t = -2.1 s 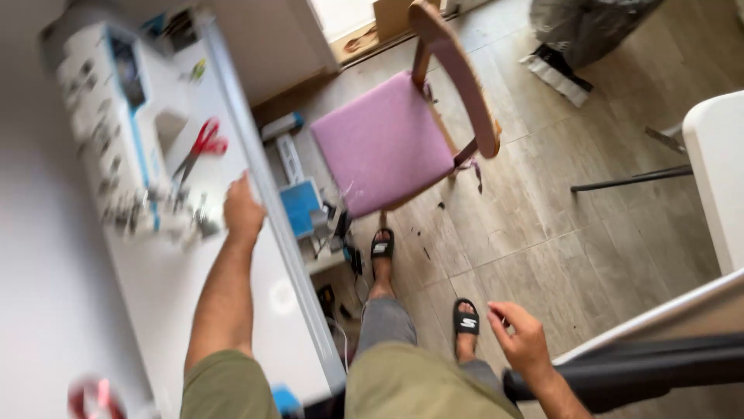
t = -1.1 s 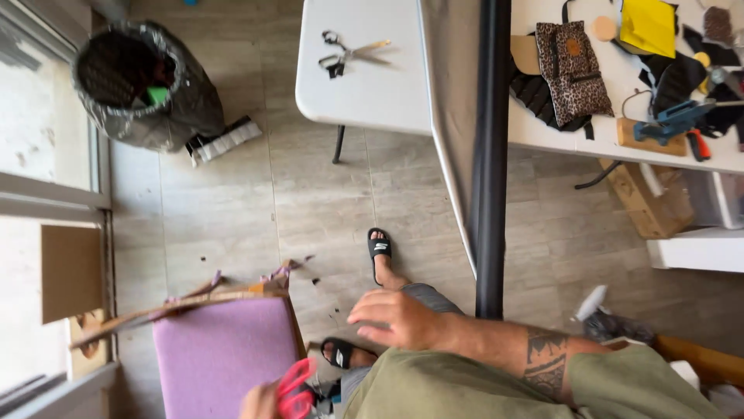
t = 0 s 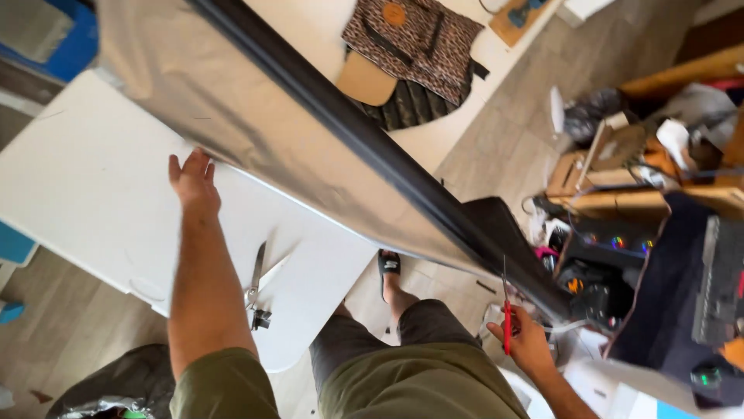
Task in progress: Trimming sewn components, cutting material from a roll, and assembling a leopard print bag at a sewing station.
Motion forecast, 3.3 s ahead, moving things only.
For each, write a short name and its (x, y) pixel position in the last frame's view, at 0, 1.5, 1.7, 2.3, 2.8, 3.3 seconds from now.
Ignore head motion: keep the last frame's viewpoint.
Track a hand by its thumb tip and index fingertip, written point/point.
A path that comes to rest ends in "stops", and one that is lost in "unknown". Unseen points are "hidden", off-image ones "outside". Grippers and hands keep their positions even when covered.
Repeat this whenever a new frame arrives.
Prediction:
red-handled scissors: (507, 314) (611, 340) (614, 324) (583, 351) outside (646, 399)
roll of black and silver fabric: (355, 145) (361, 155) (354, 155) (414, 185) (421, 195) (426, 190)
left hand: (200, 152)/(174, 158) (425, 230)/(426, 225) (454, 269)/(451, 260) (524, 330)/(498, 299) (489, 367)/(471, 358) (453, 326)/(444, 317)
right hand: (489, 323)/(503, 309) (568, 339)/(581, 324) (566, 320)/(581, 302) (532, 346)/(534, 318) (564, 402)/(565, 381) (599, 383)/(603, 362)

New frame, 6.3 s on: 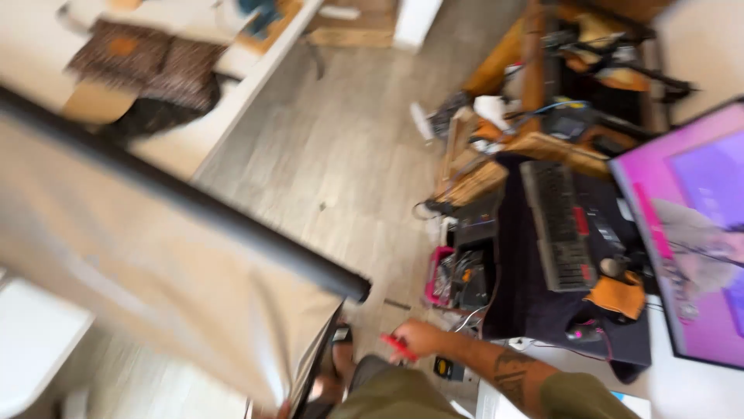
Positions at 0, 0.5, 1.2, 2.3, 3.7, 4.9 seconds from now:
red-handled scissors: (395, 345) (390, 336) (353, 334) (341, 330) (284, 312) (220, 252)
roll of black and silver fabric: (186, 198) (264, 220) (297, 235) (298, 239) (282, 231) (208, 184)
left hand: (287, 407)/(291, 383) (288, 380)/(284, 382) (284, 384)/(281, 385) (297, 390)/(284, 388) (304, 394)/(294, 391) (304, 382)/(297, 386)
right hand: (392, 345)/(399, 351) (390, 356)/(397, 346) (353, 351)/(357, 344) (341, 343)/(346, 341) (282, 325)/(293, 325) (221, 265)/(233, 262)

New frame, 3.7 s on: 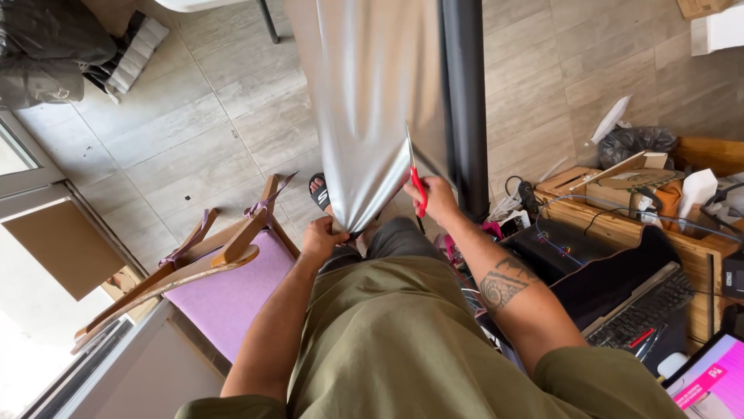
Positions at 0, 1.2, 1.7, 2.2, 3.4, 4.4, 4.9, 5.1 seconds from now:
red-handled scissors: (415, 177) (423, 70) (406, 11) (396, 39) outside (446, 35) (393, 61) (386, 42)
roll of black and silver fabric: (465, 105) outside outside outside outside outside outside outside
left hand: (347, 237)/(340, 226) (356, 230)/(346, 226) (356, 231)/(345, 232) (344, 200)/(335, 186) (291, 2)/outside (310, 8)/outside (310, 11)/(298, 14) (312, 9)/(300, 11)
right hand: (405, 185)/(410, 193) (411, 83)/(422, 91) (412, 31)/(424, 22) (387, 36)/(383, 56) outside (421, 43)/(439, 29) (382, 59)/(386, 83) (370, 36)/(364, 56)

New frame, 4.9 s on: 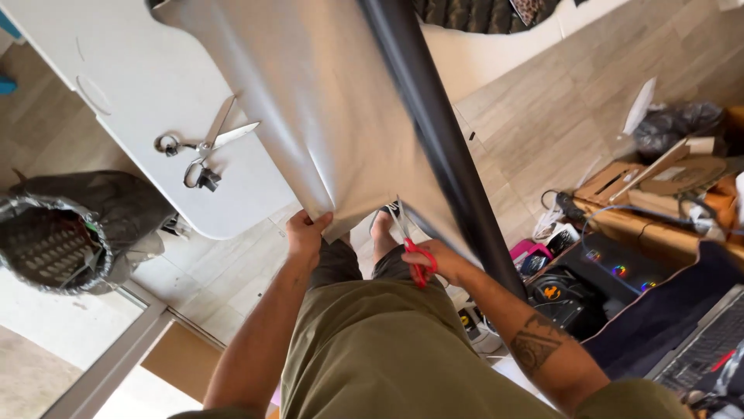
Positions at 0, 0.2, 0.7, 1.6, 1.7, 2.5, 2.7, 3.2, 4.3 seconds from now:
red-handled scissors: (412, 250) (401, 229) (382, 217) (393, 216) (402, 222) (395, 217) (396, 214) (434, 249) (477, 234)
roll of black and silver fabric: (439, 137) (445, 143) (445, 133) (445, 130) (443, 128) (448, 142) (450, 144) (447, 134) (468, 134)
left hand: (333, 213)/(323, 212) (334, 212)/(324, 211) (335, 217)/(327, 210) (335, 214)/(324, 209) (334, 213)/(323, 209) (334, 214)/(323, 209) (333, 214)/(323, 209) (334, 215)/(323, 208) (302, 220)/(295, 221)
right hand: (402, 255)/(410, 268) (387, 232)/(386, 245) (372, 206)/(364, 222) (382, 208)/(376, 222) (387, 219)/(386, 230) (384, 209)/(377, 226) (386, 205)/(377, 222) (436, 239)/(447, 233) (461, 233)/(474, 223)

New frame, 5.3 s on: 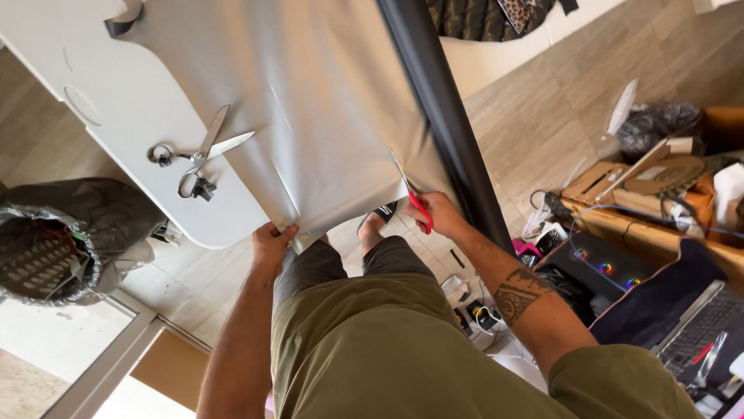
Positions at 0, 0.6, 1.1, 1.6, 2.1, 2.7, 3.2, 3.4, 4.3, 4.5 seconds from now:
red-handled scissors: (414, 200) (342, 101) (350, 97) (354, 87) (367, 70) (353, 62) (333, 72) (306, 91) (495, 42) (509, 89)
roll of black and silver fabric: (444, 116) (378, 62) outside outside stops
left hand: (300, 225)/(292, 226) (300, 226)/(293, 229) (233, 183)/(206, 164) (190, 116)/(184, 94) (350, 206)/(331, 162) (349, 204)/(331, 166) (352, 204)/(334, 166) (355, 203)/(336, 165) (266, 94)/(239, 59) (259, 99)/(234, 57)
right hand: (404, 212)/(410, 214) (340, 113)/(356, 121) (358, 116)/(375, 120) (366, 107)/(381, 109) (387, 87)/(393, 80) (381, 72)/(380, 67) (361, 80)/(358, 73) (333, 99)/(332, 90) (484, 77)/(504, 36) (492, 120)/(513, 78)

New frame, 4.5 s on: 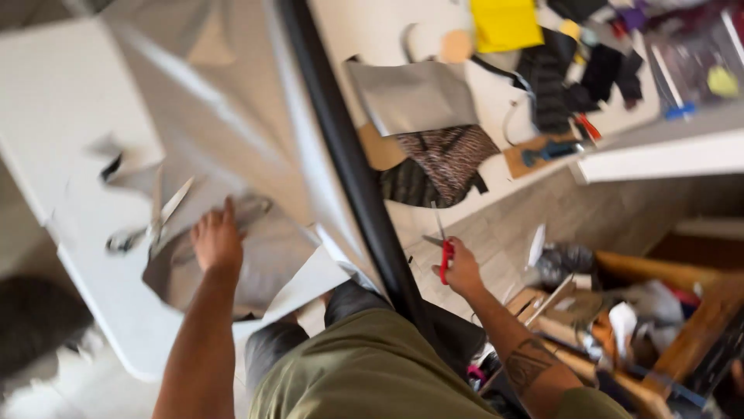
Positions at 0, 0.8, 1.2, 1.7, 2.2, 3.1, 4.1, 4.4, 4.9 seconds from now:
red-handled scissors: (444, 250) (312, 197) (316, 215) stops
cut piece of silver and black fabric: (232, 262) (225, 244) (363, 355) outside outside outside hidden hidden hidden
left hand: (240, 234)/(226, 201) (196, 314)/(190, 287) outside outside outside outside (459, 418)/(450, 396) (473, 414)/(467, 393) (454, 222)/(428, 212)
right hand: (432, 269)/(447, 239) (299, 237)/(307, 217) (365, 334)/(343, 324) outside outside outside outside (617, 416)/(613, 402) (596, 365)/(594, 358)

